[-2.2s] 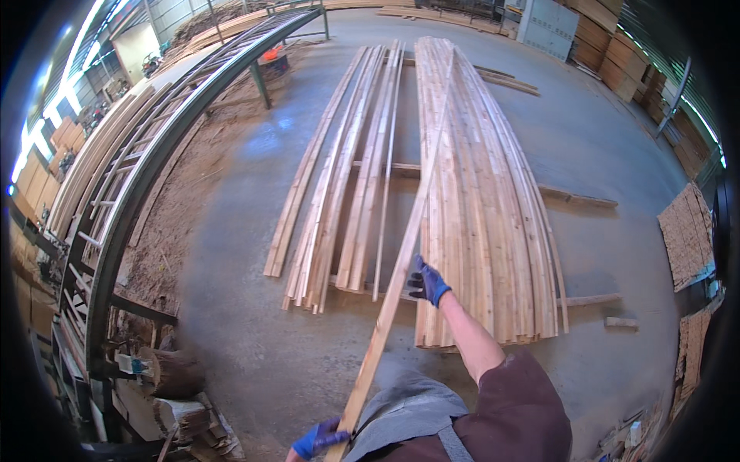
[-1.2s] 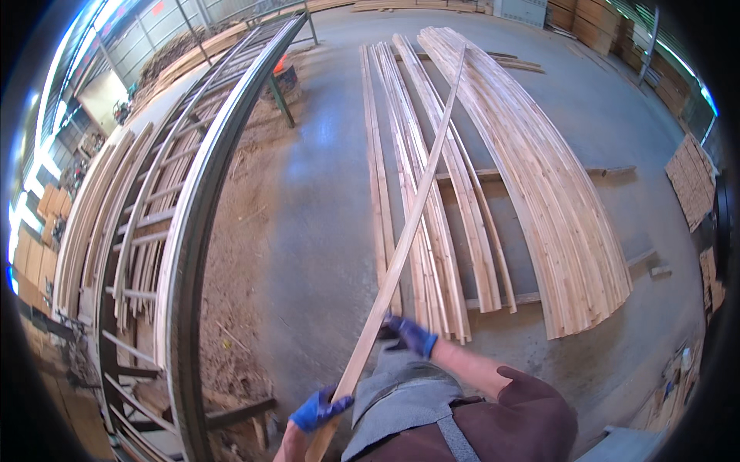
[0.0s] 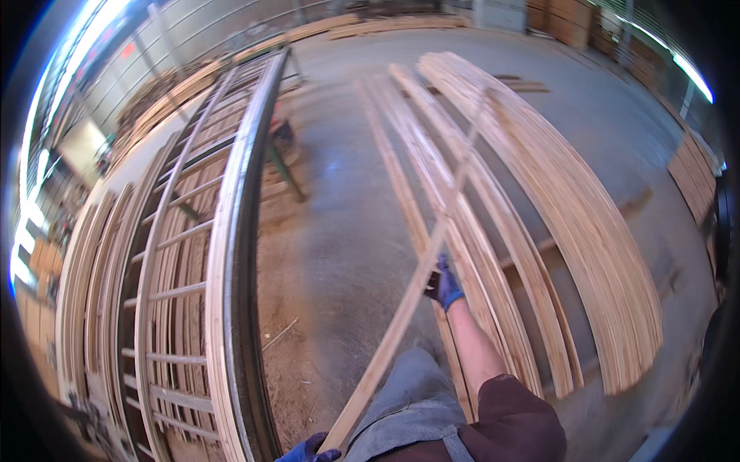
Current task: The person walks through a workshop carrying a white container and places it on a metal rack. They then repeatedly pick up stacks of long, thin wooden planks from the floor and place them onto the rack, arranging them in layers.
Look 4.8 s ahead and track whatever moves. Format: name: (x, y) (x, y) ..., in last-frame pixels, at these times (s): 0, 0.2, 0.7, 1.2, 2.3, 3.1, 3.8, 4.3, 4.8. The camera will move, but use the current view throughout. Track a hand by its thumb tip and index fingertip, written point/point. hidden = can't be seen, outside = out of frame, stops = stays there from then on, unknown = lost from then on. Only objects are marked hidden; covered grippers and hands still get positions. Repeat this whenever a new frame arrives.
bundle of long thin wooden planks: (416, 289) (422, 266) (363, 205) (251, 172) (222, 161) (212, 221) (218, 258) (205, 382) (205, 382)
left hand: (337, 456)/(336, 439) (331, 450)/(323, 432) (278, 398)/(269, 382) (205, 346)/(193, 337) (199, 254)/(186, 254) (217, 248)/(206, 253) (213, 223)/(206, 234) (220, 338)/(218, 347) (447, 353)/(444, 351)
right hand: (442, 258)/(424, 267) (437, 239)/(427, 249) (378, 186)/(372, 198) (265, 151)/(256, 163) (223, 165)/(231, 173) (219, 201)/(204, 211) (228, 179)/(223, 183) (199, 337)/(197, 346) outside

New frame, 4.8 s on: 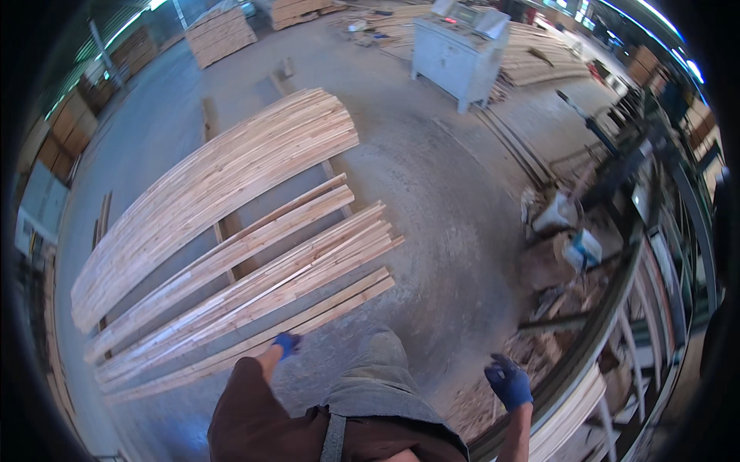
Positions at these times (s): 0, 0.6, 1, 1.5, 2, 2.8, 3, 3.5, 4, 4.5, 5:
bundle of long thin wooden planks: hidden hidden hidden hidden (225, 101) (225, 101) (225, 101) (225, 101) (268, 120) (269, 120) (265, 108)
long thin wooden plank: hidden hidden hidden hidden hidden hidden hidden hidden (266, 116) (268, 115) (262, 98)
left hand: (301, 341)/(301, 343) (384, 209)/(385, 209) (388, 217)/(395, 223) (333, 113)/(338, 117) (341, 98)/(345, 101) (315, 74)/(318, 79) (312, 80)/(314, 89) (309, 90)/(312, 101) (310, 94)/(312, 101) (308, 93)/(311, 99) (301, 80)/(304, 85)
right hand: (487, 372)/(494, 358) (496, 235)/(495, 240) (442, 108)/(443, 111) (376, 92)/(377, 94) (340, 77)/(342, 79) (316, 76)/(316, 80) (309, 85)/(308, 90) (309, 93)/(303, 95) (308, 97)/(304, 98) (307, 97)/(307, 99) (303, 83)/(303, 85)

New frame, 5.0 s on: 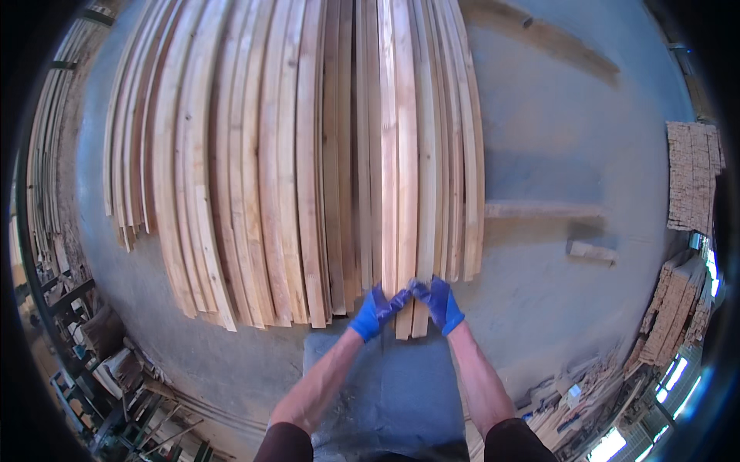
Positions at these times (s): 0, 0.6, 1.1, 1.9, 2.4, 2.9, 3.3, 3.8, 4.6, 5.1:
bundle of long thin wooden planks: (395, 127) outside hidden hidden hidden hidden (107, 28) hidden hidden hidden
long thin wooden plank: (425, 127) outside hidden hidden hidden hidden hidden hidden hidden hidden
left hand: (409, 293)/(402, 286) (388, 342)/(406, 338) (346, 428)/(369, 384) (206, 445)/(293, 436) (278, 450)/(322, 445) outside/(276, 459) (249, 408)/(300, 405) outside (92, 417)/(86, 374) (107, 439)/(83, 404)
right hand: (411, 289)/(412, 282) (472, 352)/(475, 316) (363, 381)/(399, 356) (159, 439)/(233, 369) (261, 382)/(317, 322) (312, 410)/(339, 354) (221, 357)/(287, 306) (186, 380)/(237, 300) (102, 403)/(100, 393) (95, 402)/(100, 396)

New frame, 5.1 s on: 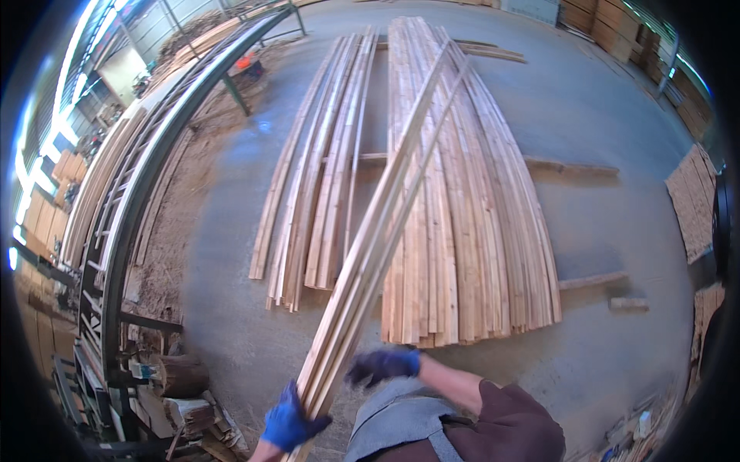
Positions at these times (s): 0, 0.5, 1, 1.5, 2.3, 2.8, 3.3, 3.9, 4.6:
bundle of long thin wooden planks: (384, 219) (349, 289) (310, 268) (239, 247) (186, 211) (183, 170) (163, 142) (152, 134) (149, 139)
left hand: (329, 420)/(294, 384) outside/(262, 454) outside/(246, 457) (229, 442)/(213, 427) (219, 395)/(206, 385) (198, 335)/(187, 327) (145, 247)/(138, 245) (113, 210)/(109, 210) (125, 190)/(122, 192)
right hand: (362, 366)/(347, 371) (376, 266)/(353, 273) (309, 304)/(299, 313) (241, 275)/(239, 284) (169, 224)/(170, 235) (166, 175)/(165, 186) (162, 143)/(161, 150) (146, 135)/(148, 141) (155, 144)/(156, 146)

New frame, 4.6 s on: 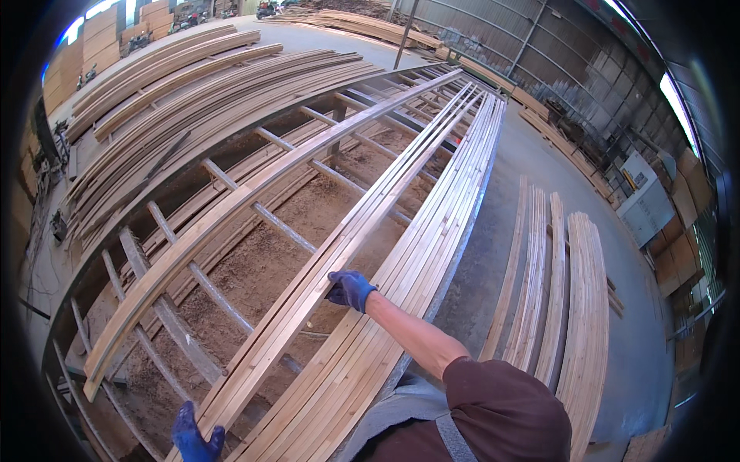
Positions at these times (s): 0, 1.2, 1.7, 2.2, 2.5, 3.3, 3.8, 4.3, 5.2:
bundle of long thin wooden planks: (330, 263) (251, 359) (280, 342) (350, 255) (355, 258) (361, 266) (284, 326) (303, 344) (315, 311)
left hand: (220, 432)/(194, 410) (256, 406)/(256, 403) (254, 404)/(249, 398) (249, 431)/(230, 424) (250, 403)/(227, 389) (243, 404)/(233, 398) (263, 424)/(239, 419) (259, 384)/(236, 383) outside
right hand: (329, 275)/(324, 277) (315, 280)/(298, 261) (333, 286)/(328, 266) (318, 320)/(316, 297) (316, 319)/(315, 295) (316, 306)/(320, 299) (289, 328)/(287, 319) (317, 305)/(321, 297) (324, 296)/(324, 285)

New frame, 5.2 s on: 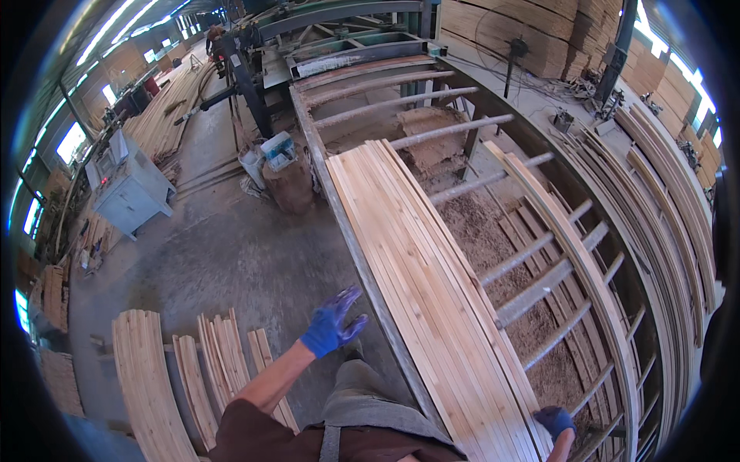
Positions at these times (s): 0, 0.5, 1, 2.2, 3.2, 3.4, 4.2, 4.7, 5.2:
bundle of long thin wooden planks: (526, 404) (453, 260) (410, 195) (391, 179) (391, 179) (391, 179) (391, 179) hidden hidden
left hand: (369, 316)/(365, 291) (301, 295)/(301, 281) (260, 305)/(259, 305) (250, 284)/(253, 286) (339, 179)/(348, 163) (339, 177)/(347, 160) (278, 170)/(281, 169) (240, 197)/(243, 198) (207, 256)/(212, 261)
right hand: (536, 415)/(541, 415) (398, 185)/(403, 175) (365, 152)/(369, 147) (328, 182)/(329, 164) (338, 189)/(338, 179) (340, 181)/(344, 169) (360, 171)/(371, 161) (304, 131)/(304, 129) (243, 174)/(244, 176)

